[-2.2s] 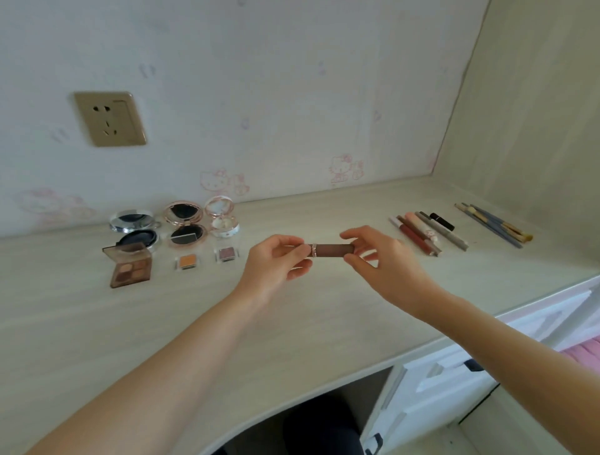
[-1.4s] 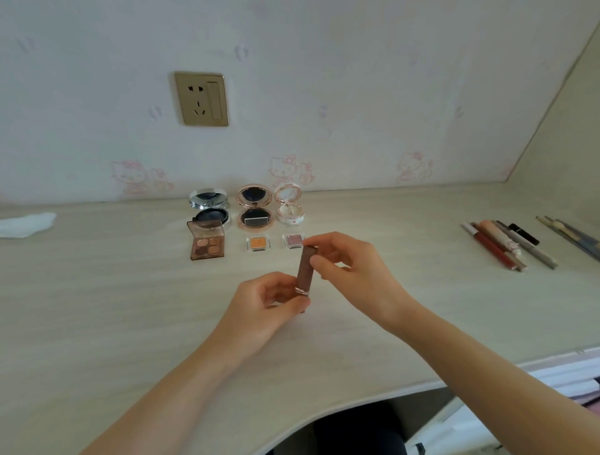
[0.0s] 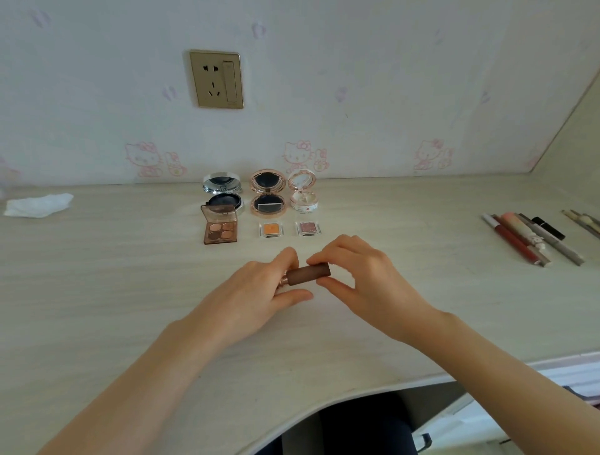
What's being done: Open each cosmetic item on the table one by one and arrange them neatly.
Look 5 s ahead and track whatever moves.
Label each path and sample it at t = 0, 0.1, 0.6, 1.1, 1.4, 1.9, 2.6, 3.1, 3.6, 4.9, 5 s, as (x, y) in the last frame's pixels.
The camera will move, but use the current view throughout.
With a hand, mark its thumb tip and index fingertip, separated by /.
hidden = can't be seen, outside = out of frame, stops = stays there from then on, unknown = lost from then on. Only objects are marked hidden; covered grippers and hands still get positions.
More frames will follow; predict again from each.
brown and rose-gold lipstick: (282, 280) (283, 277) (288, 264) (296, 265) (308, 250) (351, 198) (343, 189) (336, 184) stops
brown lipstick cap: (308, 273) (309, 270) (337, 240) (349, 259) (366, 256) (379, 210) (357, 198) (351, 192) stops
left hand: (313, 289)/(291, 278) (315, 292)/(291, 274) (297, 270)/(285, 263) (294, 257)/(306, 258) (308, 248)/(324, 245) (353, 195)/(353, 193) (338, 185)/(339, 192) (329, 179)/(331, 185) (330, 190)/(332, 186) (485, 223)/(485, 213) (498, 221)/(495, 215)
right hand: (319, 277)/(308, 259) (320, 273)/(309, 256) (346, 241)/(339, 232) (356, 258)/(341, 245) (365, 257)/(358, 234) (379, 216)/(375, 203) (359, 203)/(353, 194) (351, 199)/(351, 190) (351, 199)/(355, 182) (557, 245)/(549, 233) (563, 245)/(555, 235)

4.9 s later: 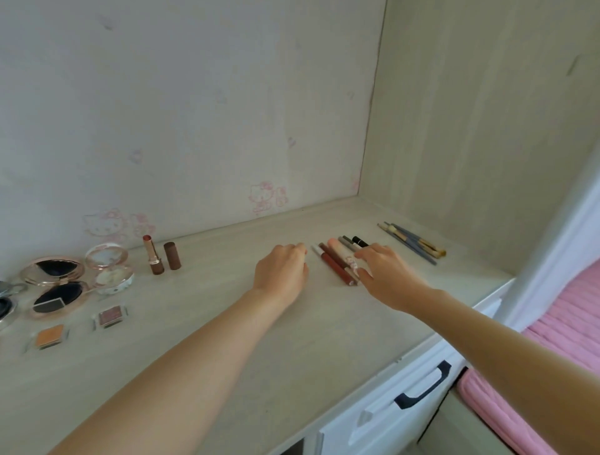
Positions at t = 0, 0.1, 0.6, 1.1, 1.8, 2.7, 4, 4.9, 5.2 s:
small black lipstick: (357, 240) (357, 240) (364, 245) (366, 242) (314, 249) (104, 365) (87, 376) (91, 359) (127, 368)
black lipstick cap: (365, 245) (365, 245) (369, 250) (373, 246) (330, 253) (127, 360) (87, 370) (129, 344) (141, 349)
left hand: (301, 258)/(303, 247) (312, 253)/(312, 247) (359, 232)/(355, 227) (355, 234)/(361, 223) (305, 250)/(306, 242) (90, 377)/(89, 363) (103, 380)/(95, 373) (75, 356)/(94, 361) (115, 368)/(122, 364)
right hand: (359, 264)/(355, 253) (365, 262)/(362, 253) (372, 240)/(377, 241) (375, 244)/(379, 250) (331, 255)/(328, 250) (134, 356)/(130, 352) (92, 373)/(78, 362) (130, 342)/(119, 332) (145, 348)/(138, 333)

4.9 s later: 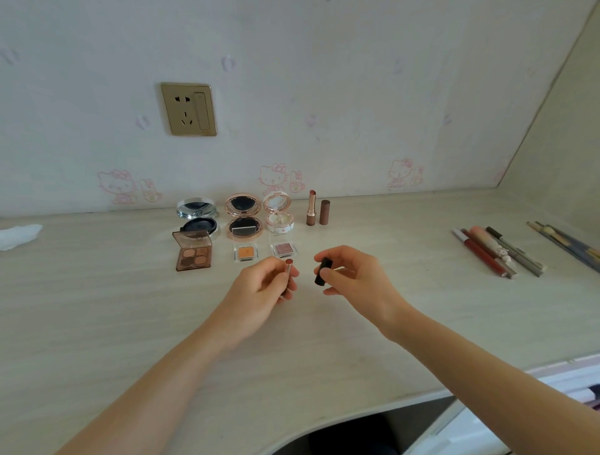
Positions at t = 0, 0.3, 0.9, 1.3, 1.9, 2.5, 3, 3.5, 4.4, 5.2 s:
small black lipstick: (287, 276) (312, 290) (326, 235) (316, 224) (314, 223) (318, 221) (316, 226) stops
black lipstick cap: (323, 272) (331, 278) (347, 234) (334, 229) (328, 228) stops
pink lip gloss with ornate white cap: (489, 244) (489, 244) (489, 244) (489, 244) (489, 244) (489, 244) (489, 244) (489, 244) (492, 238) (466, 224)
left hand: (286, 270)/(298, 278) (313, 287)/(318, 285) (326, 229)/(327, 230) (313, 227)/(317, 229) (310, 226)/(312, 225) (310, 220)/(311, 212) (388, 250)/(382, 241) (468, 250)/(461, 246) (485, 221)/(479, 217) (449, 221)/(445, 216)
right hand: (323, 271)/(315, 261) (332, 279)/(329, 266) (348, 232)/(347, 222) (337, 231)/(334, 225) (330, 229)/(329, 223) (360, 235)/(359, 222) (440, 263)/(433, 244) (522, 254)/(519, 250) (504, 244)/(508, 253) (481, 227)/(482, 219)

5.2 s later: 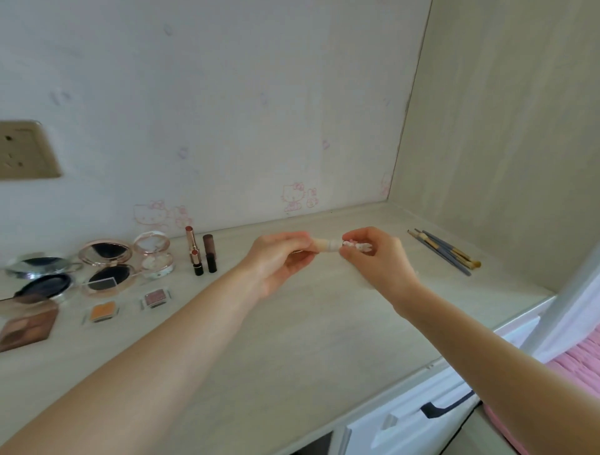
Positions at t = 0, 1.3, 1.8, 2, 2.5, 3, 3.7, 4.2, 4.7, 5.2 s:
pink lip gloss with ornate white cap: (329, 246) (165, 344) (167, 340) (166, 341) (162, 338) (161, 338) (161, 336) (160, 332) (171, 324) (198, 307)
left hand: (314, 245)/(313, 239) (170, 369)/(157, 365) (166, 359)/(167, 358) (162, 360)/(165, 355) (157, 358)/(158, 351) (159, 357)/(158, 350) (156, 358)/(153, 350) (160, 363)/(154, 349) (178, 366)/(184, 326) (213, 339)/(215, 306)
right hand: (342, 247)/(343, 239) (157, 330)/(176, 320) (162, 327)/(165, 306) (153, 324)/(162, 316) (153, 324)/(165, 300) (158, 323)/(165, 301) (148, 318)/(172, 310) (164, 315)/(163, 288) (170, 296)/(173, 287) (189, 281)/(196, 273)

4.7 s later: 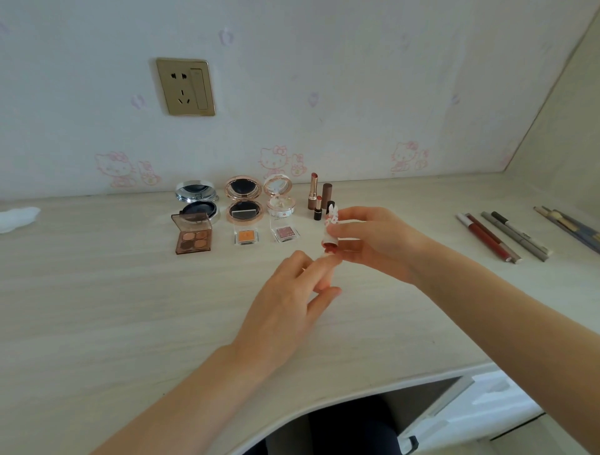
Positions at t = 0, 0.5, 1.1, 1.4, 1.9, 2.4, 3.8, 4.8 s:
pink lip gloss with ornate white cap: (328, 253) (337, 243) (318, 243) (317, 243) (317, 243) (318, 252) stops
red lip gloss with silver cap: (484, 237) (484, 237) (484, 237) (484, 237) (484, 237) (484, 237) (475, 236) (441, 229)
left hand: (341, 288)/(344, 257) (354, 274)/(353, 247) (329, 273)/(328, 253) (331, 269)/(328, 252) (330, 270)/(329, 246) (347, 254)/(347, 237) (459, 224)/(456, 219) (417, 212)/(423, 205)
right hand: (326, 230)/(322, 223) (326, 222)/(328, 216) (309, 229)/(312, 227) (306, 231)/(314, 231) (311, 231)/(318, 236) (364, 240)/(362, 229) (495, 239)/(497, 236) (473, 254)/(463, 244)

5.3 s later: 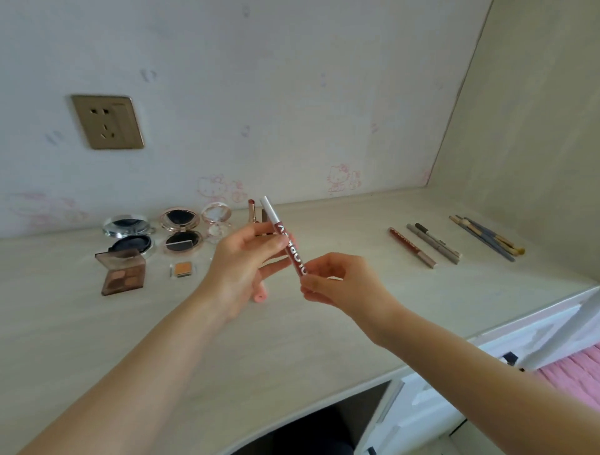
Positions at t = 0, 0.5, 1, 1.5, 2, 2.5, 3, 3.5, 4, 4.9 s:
red lip gloss with silver cap: (287, 240) (231, 270) (232, 310) (234, 320) (235, 322) (236, 319) (237, 320) (240, 309) (273, 285) (279, 271)
left hand: (286, 241)/(285, 233) (233, 282)/(245, 265) (227, 315)/(238, 298) (233, 326)/(239, 317) (232, 326)/(238, 315) (230, 326)/(235, 313) (230, 324)/(235, 312) (226, 321)/(235, 307) (257, 318)/(270, 300) (296, 320)/(296, 300)
right hand: (303, 280)/(303, 275) (276, 254)/(262, 272) (253, 297)/(260, 325) (252, 318)/(252, 292) (262, 305)/(261, 307) (261, 313)/(259, 322) (266, 308)/(264, 327) (279, 300)/(276, 296) (296, 251)/(295, 247) (269, 240)/(268, 241)

